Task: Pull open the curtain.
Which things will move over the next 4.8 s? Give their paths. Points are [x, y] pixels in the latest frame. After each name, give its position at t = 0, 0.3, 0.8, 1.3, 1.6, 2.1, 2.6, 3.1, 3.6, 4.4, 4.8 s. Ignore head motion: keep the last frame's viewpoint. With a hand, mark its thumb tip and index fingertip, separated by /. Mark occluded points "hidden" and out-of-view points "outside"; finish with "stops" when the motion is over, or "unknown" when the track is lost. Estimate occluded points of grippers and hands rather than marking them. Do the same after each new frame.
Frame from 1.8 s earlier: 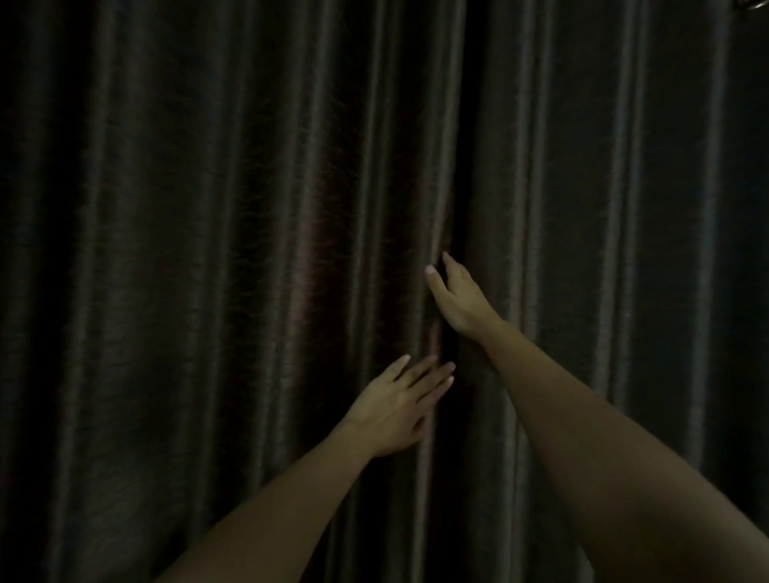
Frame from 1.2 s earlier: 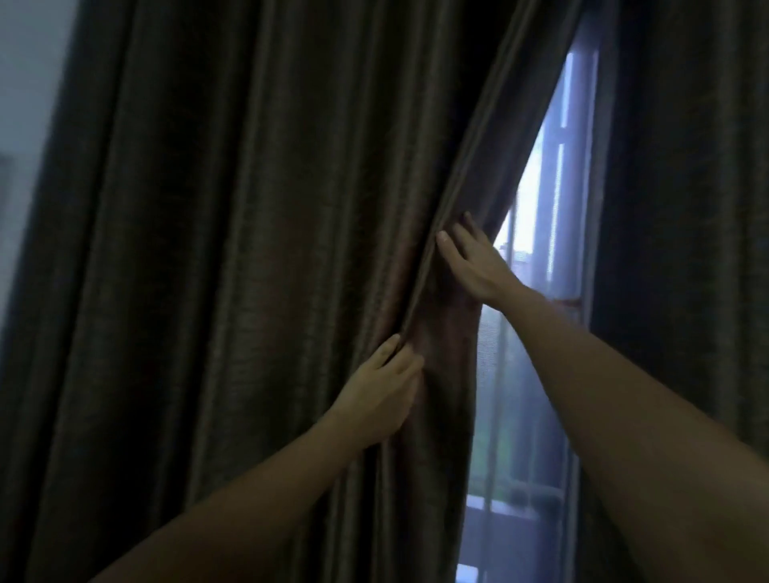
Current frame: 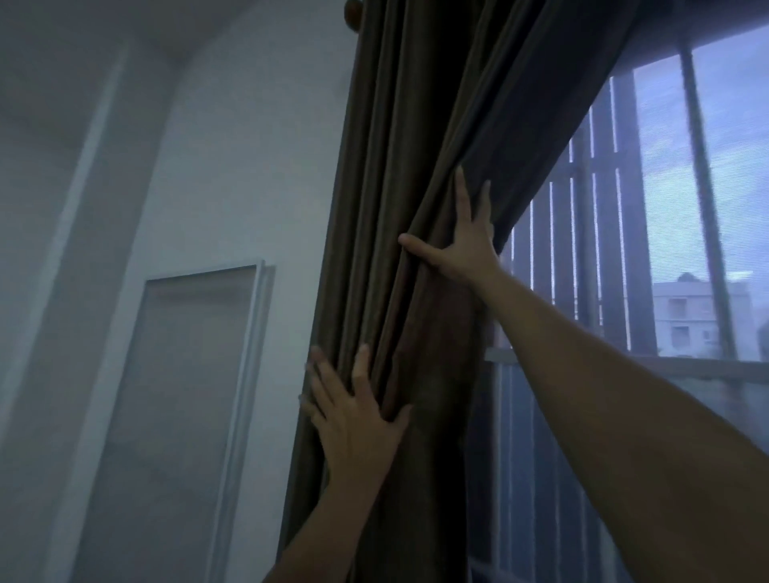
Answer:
brown curtain panel: [415, 282] [382, 285] [308, 323] [314, 340] [370, 355] [426, 402] hidden hidden hidden hidden hidden
left hand: [414, 412]/[357, 342] [356, 391]/[300, 354] [283, 375]/[267, 384] [302, 415]/[252, 380] [387, 410]/[314, 349] outside unknown
right hand: [401, 239]/[461, 166] [337, 242]/[390, 181] [262, 237]/[311, 196] [310, 227]/[340, 221] [449, 243]/[454, 228] outside unknown

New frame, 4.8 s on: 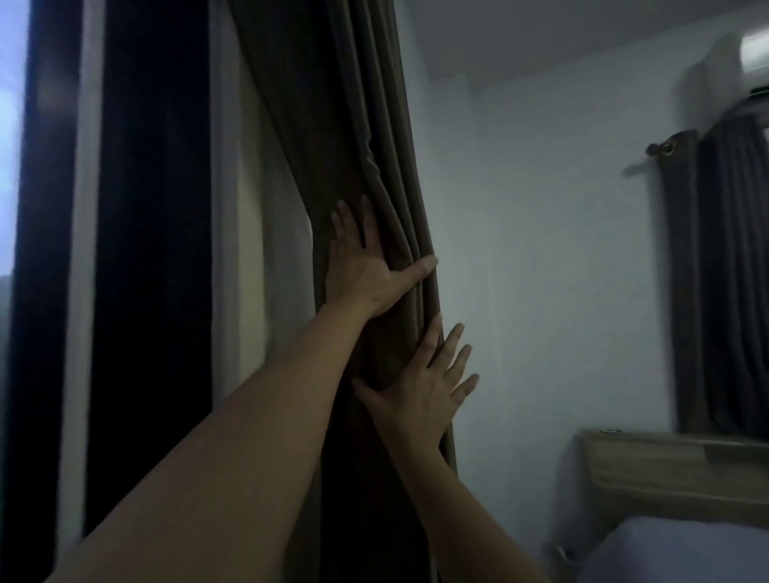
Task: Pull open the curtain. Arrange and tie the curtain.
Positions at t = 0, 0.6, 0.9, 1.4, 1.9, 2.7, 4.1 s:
brown curtain panel: [379, 288] [395, 290] [396, 308] [473, 450] [497, 561] outside outside
left hand: [436, 260]/[362, 194] [429, 278]/[369, 227] [418, 296]/[358, 245] [437, 458]/[351, 405] outside outside outside
right hand: [354, 368]/[444, 312] [370, 368]/[433, 315] [364, 409]/[386, 362] outside/[375, 504] outside outside outside

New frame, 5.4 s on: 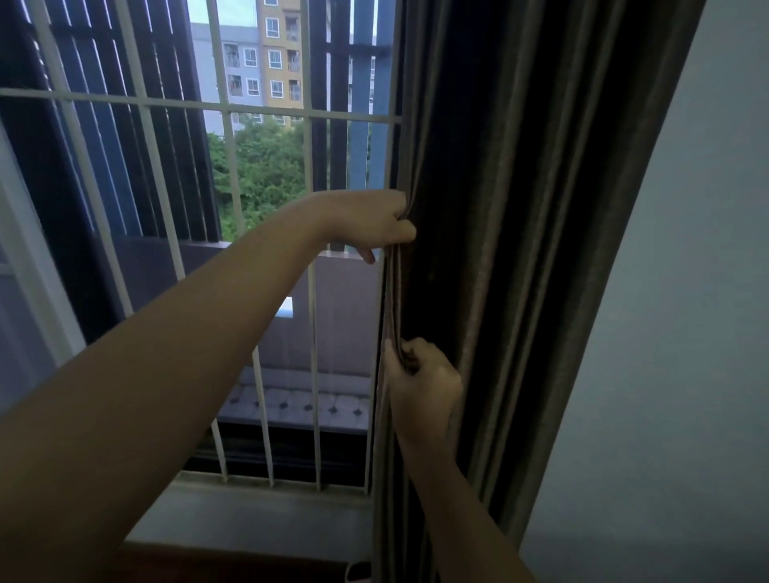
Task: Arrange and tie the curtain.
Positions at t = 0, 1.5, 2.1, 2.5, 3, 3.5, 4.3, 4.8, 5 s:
brown curtain panel: [499, 282] [502, 268] [500, 263] [492, 269] [507, 237] [516, 241] [505, 256] [512, 267] [516, 264]
left hand: [407, 229]/[384, 229] [413, 252]/[419, 252] [448, 259]/[443, 234] [411, 258]/[406, 251] [430, 253]/[443, 253] [460, 263]/[448, 263] [438, 250]/[453, 253] [464, 256]/[461, 236] [496, 264]/[473, 226]
right hand: [394, 348]/[397, 359] [414, 334]/[415, 278] [368, 389]/[398, 305] [488, 241]/[548, 193] [437, 341]/[427, 278] [413, 355]/[416, 287] [448, 342]/[451, 278] [428, 361]/[433, 288] [419, 369]/[425, 297]

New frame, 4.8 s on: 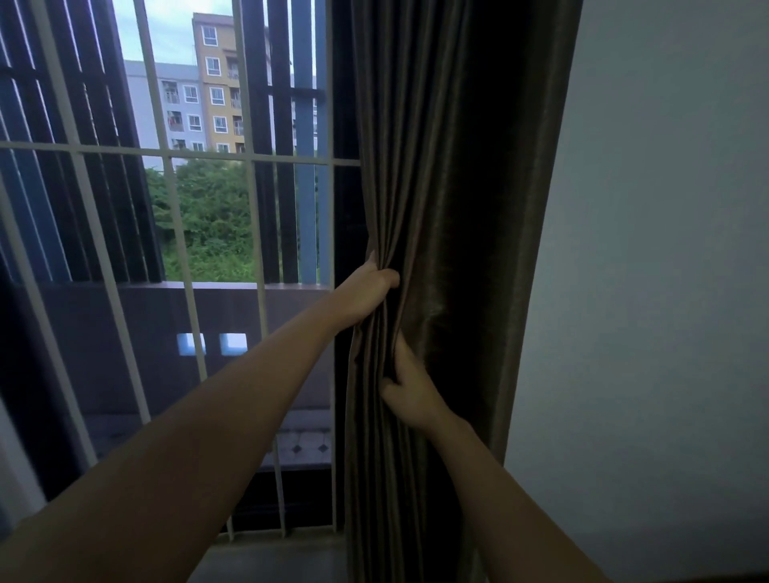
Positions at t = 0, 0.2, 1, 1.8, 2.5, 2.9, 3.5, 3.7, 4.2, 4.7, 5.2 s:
brown curtain panel: [447, 288] [451, 286] [405, 269] [401, 246] [392, 255] [393, 253] [416, 258] [423, 264] [563, 283] [586, 277] [499, 281]
brown fabric tieback: hidden hidden hidden [440, 436] [440, 436] [440, 436] [440, 436] [440, 436] [440, 436] [441, 430] [368, 358]
left hand: [404, 282]/[401, 264] [433, 288]/[411, 254] [404, 275]/[395, 239] [382, 272]/[390, 261] [384, 268]/[373, 258] [383, 280]/[383, 273] [411, 278]/[407, 269] [427, 284]/[426, 275] [437, 354]/[436, 356] [450, 366]/[441, 368] [399, 333]/[382, 343]
right hand: [380, 383]/[380, 313] [372, 391]/[373, 323] [418, 361]/[400, 309] [421, 294]/[418, 285] [397, 300]/[377, 300] [374, 309]/[373, 298] [372, 319]/[410, 292] [406, 322]/[433, 297] [534, 324]/[547, 297] [559, 315]/[555, 301] [478, 321]/[474, 305]

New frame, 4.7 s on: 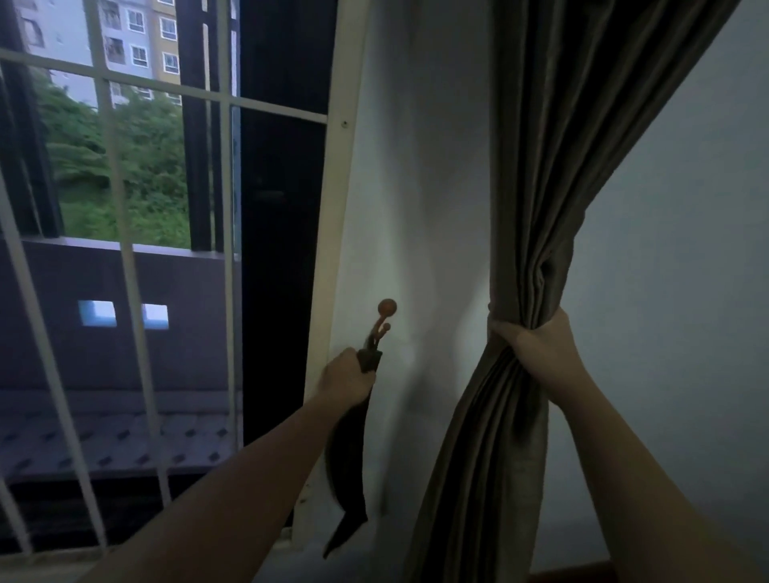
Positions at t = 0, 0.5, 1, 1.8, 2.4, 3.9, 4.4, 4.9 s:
brown curtain panel: [529, 282] [431, 279] [349, 270] [330, 278] [333, 291] [350, 283] [357, 282] [366, 281]
brown fabric tieback: [347, 451] [243, 371] [195, 377] [112, 432] [354, 513] [353, 413] [357, 416] [389, 376]
left hand: [373, 369]/[363, 370] [305, 333]/[281, 344] [286, 330]/[260, 335] [272, 344]/[249, 366] [378, 357]/[376, 389] [355, 361]/[341, 337] unknown
right hand: [494, 325]/[492, 307] [403, 324]/[400, 304] [319, 318]/[339, 289] [293, 258]/[325, 242] [302, 244]/[310, 254] [381, 382]/[368, 360] [368, 396]/[366, 367] [393, 324]/[381, 317]

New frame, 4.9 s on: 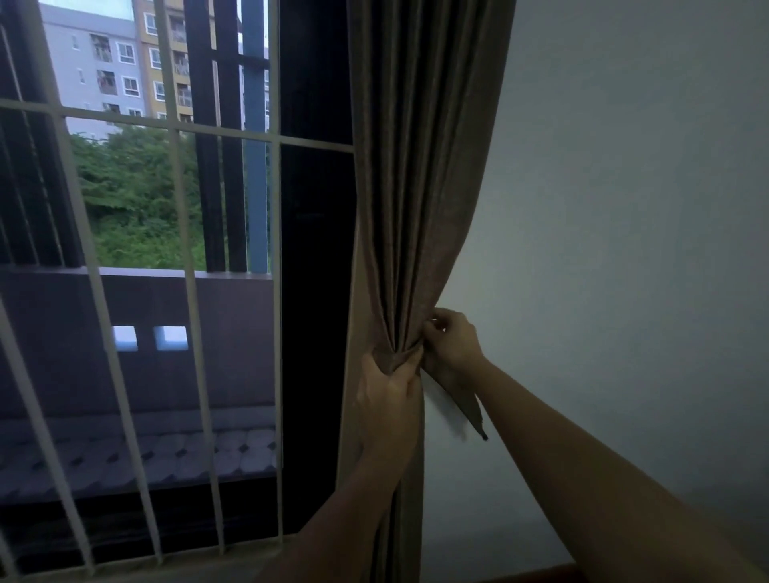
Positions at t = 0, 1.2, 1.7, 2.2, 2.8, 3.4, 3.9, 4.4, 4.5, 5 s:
brown curtain panel: [404, 288] [403, 282] [400, 282] [400, 285] [396, 283] [391, 279] [393, 277] [388, 293] [387, 291] [391, 284]
brown fabric tieback: [439, 367] [397, 378] [393, 379] [392, 379] [387, 376] [375, 376] [374, 374] [332, 384] [327, 384] [334, 370]
left hand: [415, 367]/[410, 339] [384, 349]/[377, 311] [380, 353]/[385, 329] [385, 351]/[399, 316] [388, 341]/[386, 300] [371, 346]/[370, 350] [358, 367]/[347, 364] [342, 348]/[328, 349] [340, 348]/[326, 351] [347, 337]/[346, 335]
right hand: [427, 325]/[416, 320] [380, 368]/[369, 333] [366, 363]/[363, 329] [364, 363]/[365, 327] [361, 353]/[361, 327] [354, 354]/[359, 328] [358, 356]/[364, 336] [351, 356]/[360, 329] [352, 366]/[357, 337] [357, 361]/[368, 330]

